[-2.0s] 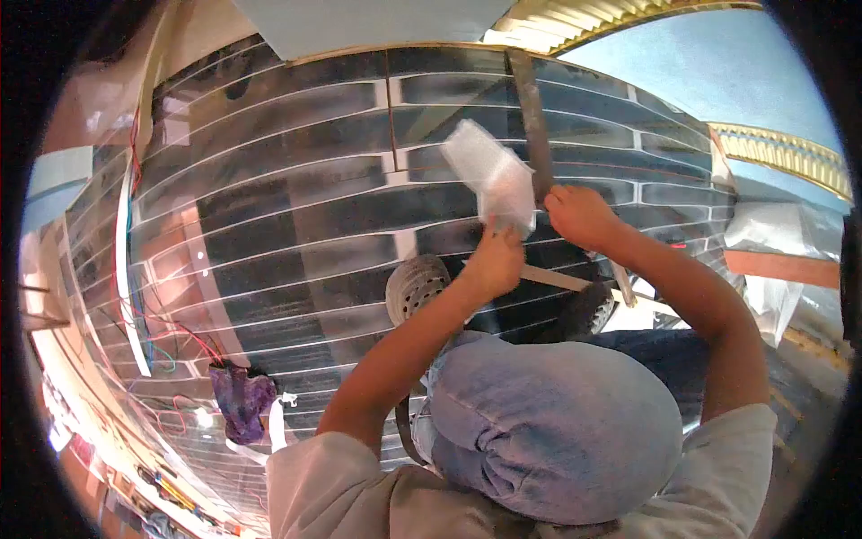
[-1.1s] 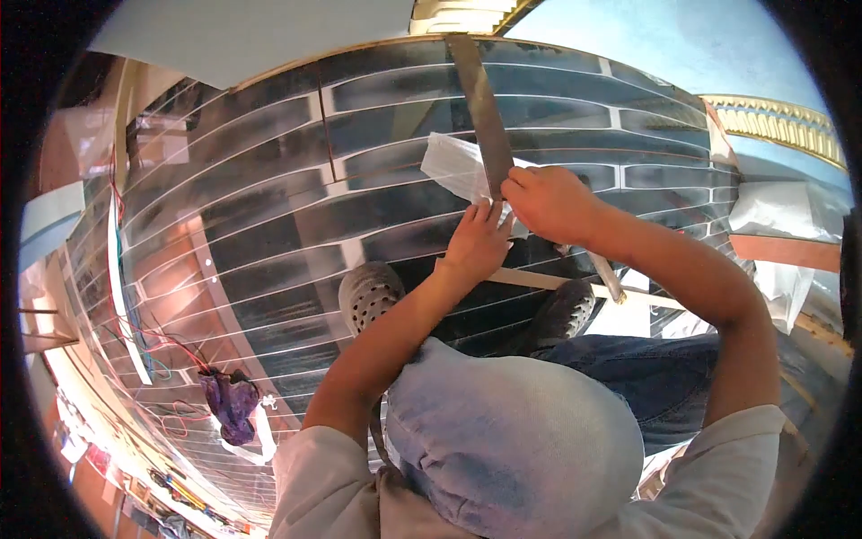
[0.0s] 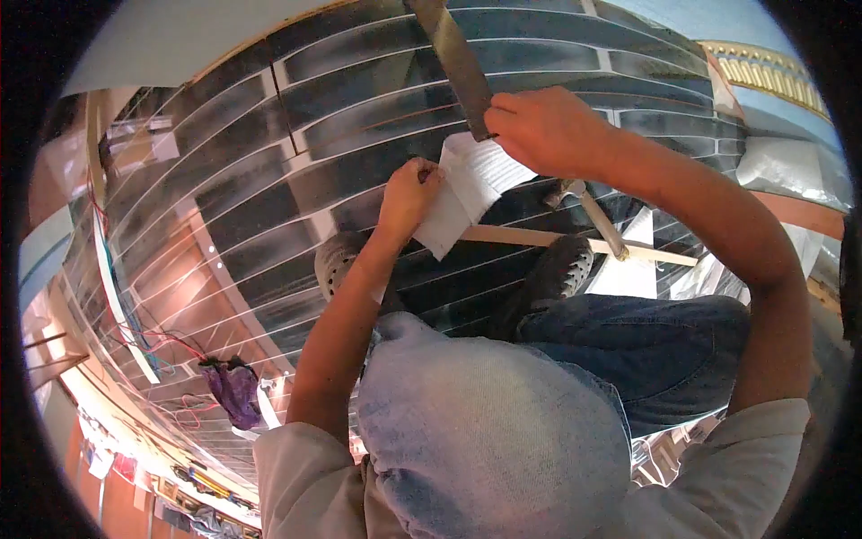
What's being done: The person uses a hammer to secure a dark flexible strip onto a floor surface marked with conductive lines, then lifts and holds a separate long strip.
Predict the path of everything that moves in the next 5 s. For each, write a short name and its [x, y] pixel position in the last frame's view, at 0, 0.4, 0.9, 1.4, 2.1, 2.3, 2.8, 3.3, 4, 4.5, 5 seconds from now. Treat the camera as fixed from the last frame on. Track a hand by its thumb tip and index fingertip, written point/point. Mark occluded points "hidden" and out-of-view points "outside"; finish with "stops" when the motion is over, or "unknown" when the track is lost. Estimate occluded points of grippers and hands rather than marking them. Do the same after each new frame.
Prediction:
dark flat metal pull bar: [457, 59] [449, 65] [434, 67] [435, 74] [435, 75] [437, 73] [437, 74] [438, 75] [440, 79] [444, 77] [439, 92]
small white ribbed foam sheet: [471, 183] [471, 164] [484, 153] stops
claw hammer: [594, 216] [594, 216] [606, 223] [585, 215] [574, 190] [559, 165] [511, 122] [497, 118] [501, 117] [497, 109] [506, 73]
left hand: [441, 173]/[436, 174] [439, 155]/[428, 164] [406, 32]/[384, 2] [433, 19]/outside [435, 21]/outside [438, 25]/outside [438, 38]/outside [415, 66]/outside [415, 48]/outside [437, 58]/outside [437, 58]/outside
right hand: [506, 139]/[503, 131] [489, 167]/[482, 159] [552, 195]/[547, 183] [583, 225]/[594, 204] [572, 205]/[580, 190] [558, 181]/[562, 165] [517, 139]/[509, 120] [515, 132]/[497, 113] [516, 129]/[502, 112] [508, 118]/[501, 103] [504, 90]/[503, 79]

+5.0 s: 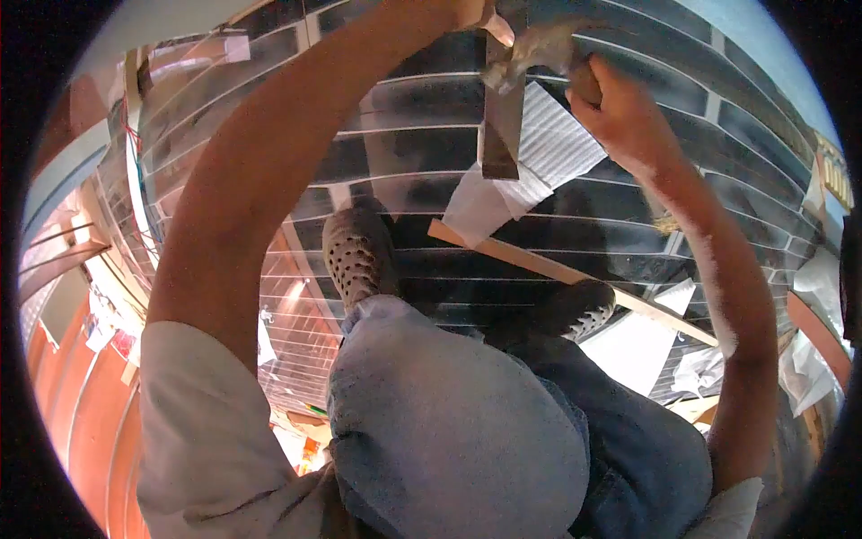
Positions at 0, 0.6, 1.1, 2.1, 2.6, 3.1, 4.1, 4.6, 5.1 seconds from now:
dark flat metal pull bar: [505, 81] [517, 65] [521, 69] [522, 58] [533, 61] [531, 60] [528, 75] [550, 65] [555, 63]
claw hammer: [587, 86] [555, 131] [558, 128] [572, 135] [590, 139] [570, 133] [606, 71] [588, 134] [590, 136]
left hand: [511, 42]/outside [517, 45]/outside [519, 21]/outside [527, 18]/outside [542, 13]/outside [543, 21]/outside [543, 25]/outside [550, 34]/outside [557, 34]/outside
right hand: [578, 105]/[582, 91] [572, 142]/[563, 125] [571, 141]/[559, 125] [586, 148]/[582, 138] [590, 150]/[593, 139] [583, 150]/[581, 134] [604, 92]/[602, 81] [592, 138]/[593, 130] [600, 154]/[596, 139]

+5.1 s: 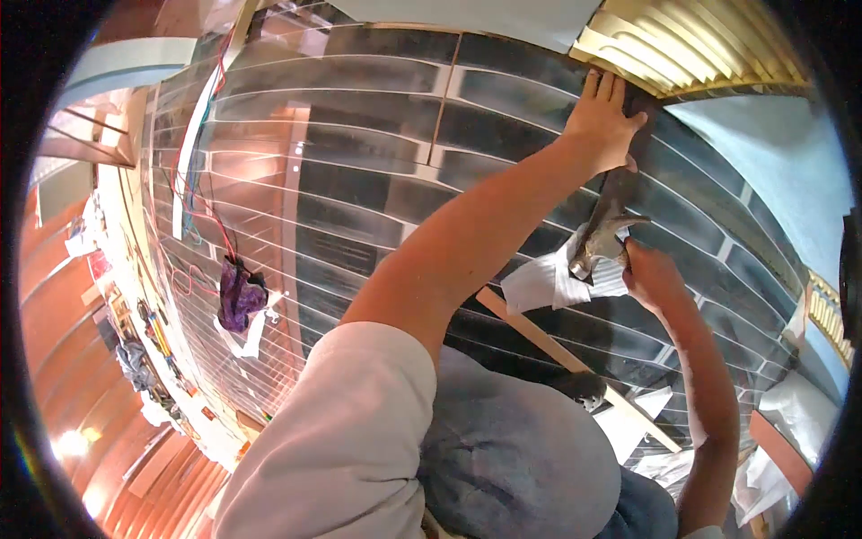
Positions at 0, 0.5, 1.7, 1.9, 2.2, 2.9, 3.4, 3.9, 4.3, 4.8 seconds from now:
dark flat metal pull bar: [618, 186] [625, 189] [689, 231] [686, 234] [689, 234] [717, 247] [713, 241] [713, 234] [715, 237] [707, 249]
small white ribbed foam sheet: [563, 275] [563, 275] [563, 275] [563, 275] [642, 291] [662, 307] stops
claw hammer: [624, 251] [614, 247] [682, 362] [672, 457] [699, 462] [712, 295] [699, 287] [690, 279] [707, 274] [739, 255]
left hand: [628, 163]/[642, 113] [640, 152]/[608, 125] [703, 187]/[675, 181] [707, 193]/[681, 179] [707, 195]/[685, 181] [718, 203]/[693, 199] [715, 203]/[684, 192] [726, 184]/[693, 162] [721, 183]/[693, 159] [724, 178]/[702, 162]
right hand: [628, 267]/[627, 255] [621, 264]/[617, 257] [674, 378]/[680, 368] [664, 461]/[675, 451] [693, 461]/[699, 458] [712, 307]/[711, 296] [700, 309]/[694, 307] [693, 305]/[690, 292] [703, 300]/[701, 289] [728, 272]/[727, 267]

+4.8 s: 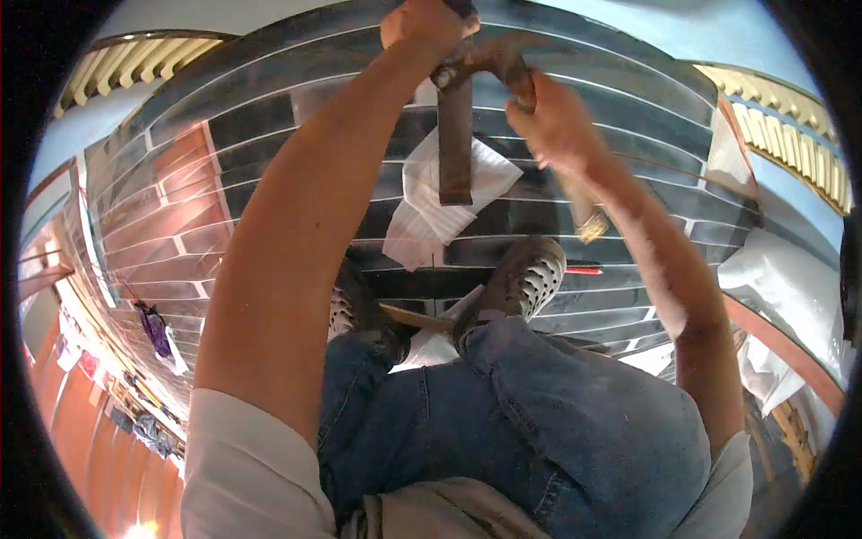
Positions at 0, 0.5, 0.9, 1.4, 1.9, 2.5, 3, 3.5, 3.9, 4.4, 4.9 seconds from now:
dark flat metal pull bar: [455, 108] [463, 90] [464, 85] [464, 85] [475, 93] [470, 97] [526, 101] [536, 110] [543, 102] [629, 122] [686, 143]
small white ribbed foam sheet: [439, 202] [439, 202] [439, 202] [439, 202] [439, 202] [438, 199] [490, 188] [509, 190] [509, 190] [582, 200] [643, 209]
claw hammer: [525, 92] [504, 164] [507, 165] [499, 167] [503, 166] [507, 175] [612, 276] [643, 406] [670, 293] [683, 247] [693, 227]
left hand: [478, 16]/[442, 17] [485, 31]/[442, 23] [397, 25]/[381, 27] [392, 32]/outside [481, 40]/[439, 26] [485, 31]/[437, 17] [545, 34]/[501, 19] [553, 37]/[516, 27] [552, 36]/[508, 18] [626, 61]/[588, 35] [682, 92]/[655, 70]
right hand: [508, 122]/[515, 116] [508, 160]/[510, 154] [509, 184]/[507, 165] [508, 185]/[509, 171] [507, 189]/[503, 175] [514, 195]/[512, 184] [600, 286]/[608, 281] [630, 390]/[630, 395] [666, 286]/[666, 289] [678, 242]/[681, 246] [689, 229]/[690, 224]

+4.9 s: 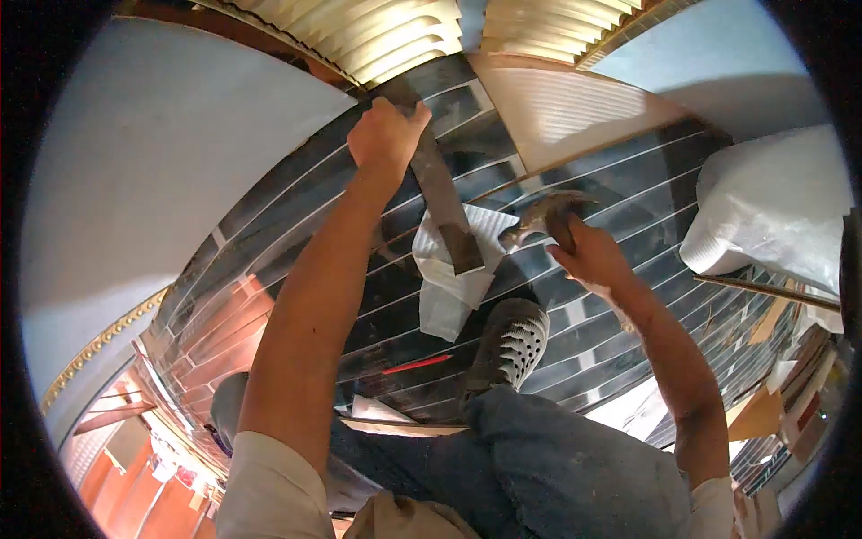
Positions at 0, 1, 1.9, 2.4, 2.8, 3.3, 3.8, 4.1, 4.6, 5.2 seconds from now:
claw hammer: [566, 237] [480, 221] [488, 220] [485, 220] [490, 216] [485, 217] [484, 216] [483, 217] [488, 212] [492, 210]
left hand: [425, 108]/[387, 118] [422, 136]/[495, 101] [423, 153]/[491, 101] [424, 160]/[486, 112] [429, 142]/[504, 110] [432, 150]/[511, 119] [431, 137]/[495, 85] [443, 152]/[501, 86] [425, 128]/[488, 80] [449, 127]/[502, 78]
right hand: [551, 248]/[565, 235] [496, 234]/[492, 229] [501, 227]/[496, 221] [494, 230]/[492, 223] [504, 222]/[498, 214] [501, 226]/[498, 219] [500, 223]/[497, 216] [499, 227]/[497, 220] [504, 217]/[499, 210] [509, 216]/[503, 205]

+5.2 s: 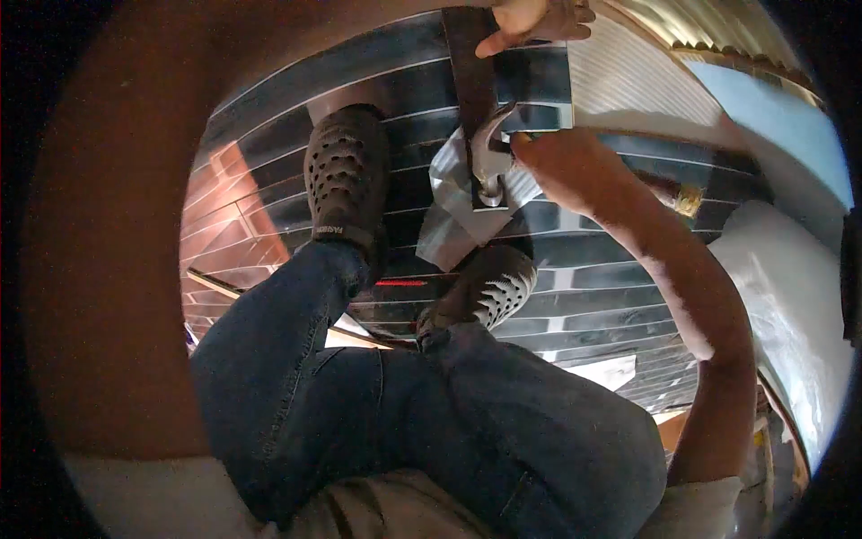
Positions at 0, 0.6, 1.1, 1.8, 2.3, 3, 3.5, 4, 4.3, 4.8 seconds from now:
dark flat metal pull bar: [474, 84] [474, 84] [474, 84] [474, 84] [474, 84] [474, 84] [474, 84] [475, 86] [457, 89] [427, 97]
small white ribbed foam sheet: [469, 213] [469, 213] [469, 213] [469, 213] [469, 213] [469, 213] [469, 213] [469, 213] [461, 209] [428, 214]
claw hammer: [520, 151] [529, 159] [528, 158] [517, 151] [529, 150] [538, 160] [526, 156] [529, 158] [522, 153] [491, 159]
left hand: [501, 46]/[579, 21] [491, 65]/[560, 28] [512, 59]/[567, 28] [513, 70]/[547, 36] [554, 92]/[569, 79] [552, 67]/[559, 47] [605, 48]/[580, 35] [497, 27]/[443, 27] [463, 26]/[416, 36] [440, 34]/[394, 38]
right hand: [537, 164]/[533, 150] [540, 173]/[537, 159] [534, 174]/[537, 161] [545, 167]/[541, 151] [548, 162]/[547, 149] [544, 174]/[546, 165] [540, 171]/[542, 164] [542, 169]/[545, 161] [533, 170]/[530, 157] [491, 175]/[492, 158]

